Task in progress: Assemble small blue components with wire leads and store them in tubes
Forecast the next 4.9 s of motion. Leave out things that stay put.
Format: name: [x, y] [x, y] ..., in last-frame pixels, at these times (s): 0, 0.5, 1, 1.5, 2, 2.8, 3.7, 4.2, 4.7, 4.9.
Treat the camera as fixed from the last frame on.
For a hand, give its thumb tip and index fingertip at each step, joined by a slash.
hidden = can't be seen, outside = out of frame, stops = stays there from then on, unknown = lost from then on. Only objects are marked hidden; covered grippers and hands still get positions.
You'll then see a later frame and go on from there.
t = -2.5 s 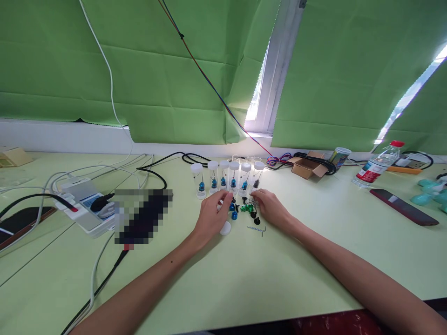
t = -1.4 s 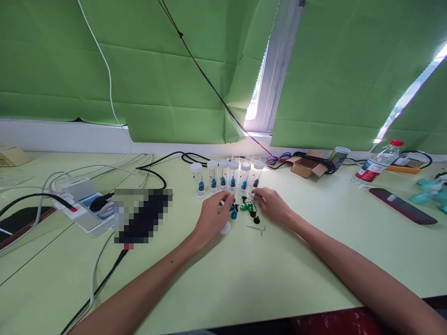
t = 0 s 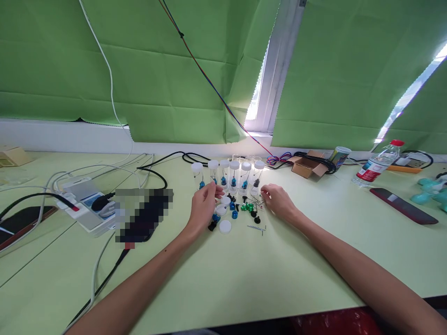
small blue plastic component: [235, 214] [235, 214] [235, 214] [234, 211] [232, 208] [234, 202] [236, 202] stops
left hand: [217, 184]/[223, 192] [226, 201]/[225, 204] [236, 214]/[236, 212] [237, 213]/[238, 214] [236, 209]/[235, 210] [237, 196]/[231, 199] stops
right hand: [264, 193]/[262, 196] [263, 192]/[262, 198] [251, 200]/[246, 199] [245, 214]/[235, 211] [247, 212]/[237, 210] [246, 210]/[238, 208] stops

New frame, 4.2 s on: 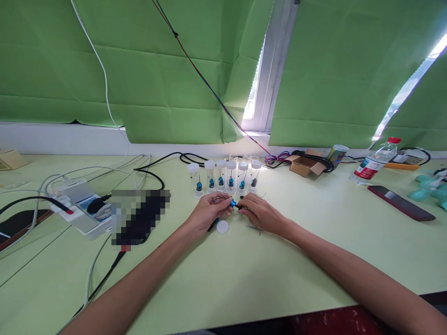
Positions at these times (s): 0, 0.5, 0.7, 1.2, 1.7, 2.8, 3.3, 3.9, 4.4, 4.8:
left hand: [235, 199]/[232, 200] [234, 200]/[232, 199] [233, 199]/[230, 198] [233, 199]/[231, 197] [234, 200]/[232, 197] [236, 202]/[235, 202] [239, 206]/[240, 202] [240, 212]/[242, 206] [237, 208]/[239, 203] [236, 211]/[241, 207]
right hand: [242, 212]/[237, 209] [243, 210]/[238, 207] [243, 209]/[237, 207] [245, 206]/[238, 204] [246, 202]/[242, 198] [247, 202]/[242, 198] [247, 202]/[242, 200] [244, 203]/[243, 204] [243, 207]/[240, 202] [242, 207]/[242, 210]

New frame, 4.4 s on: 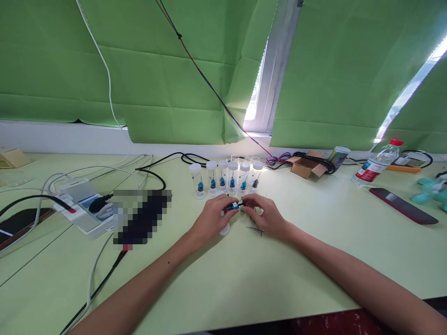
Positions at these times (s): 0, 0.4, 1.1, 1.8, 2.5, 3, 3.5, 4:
right hand: [245, 208]/[242, 203] [243, 208]/[243, 211] [245, 205]/[245, 212] [244, 207]/[247, 214] [244, 211]/[242, 210] [244, 208]/[255, 219] [243, 212]/[241, 206] [244, 210]/[251, 219]

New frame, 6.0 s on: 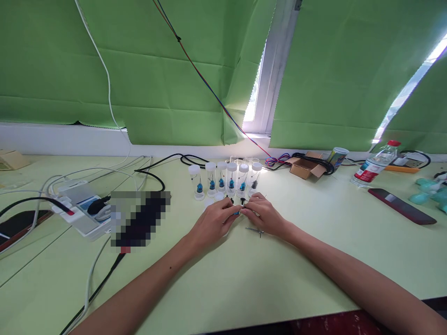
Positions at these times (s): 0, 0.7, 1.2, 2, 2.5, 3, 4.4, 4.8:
right hand: [243, 210]/[249, 218] [243, 212]/[243, 213] [242, 213]/[240, 208] [242, 213]/[243, 212] [242, 213]/[244, 215] [242, 213]/[239, 208] [242, 213]/[243, 213] [243, 212]/[246, 215]

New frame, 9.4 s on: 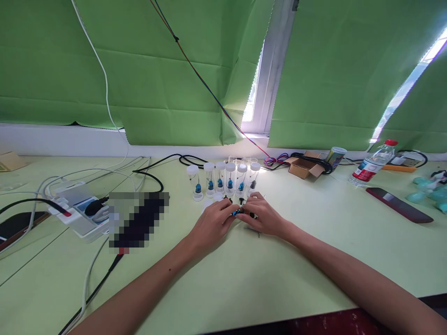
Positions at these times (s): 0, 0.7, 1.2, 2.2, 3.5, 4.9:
small blue plastic component: [235, 213] [236, 213] [236, 213] [237, 212] [234, 210] [238, 201]
left hand: [235, 214]/[241, 212] [235, 214]/[241, 212] [235, 214]/[241, 212] [235, 212]/[241, 212] [234, 211]/[241, 207] [231, 206]/[237, 200]
right hand: [238, 216]/[247, 220] [238, 216]/[250, 221] [238, 216]/[251, 222] [238, 218]/[248, 225] [239, 215]/[239, 210] [244, 207]/[245, 209]

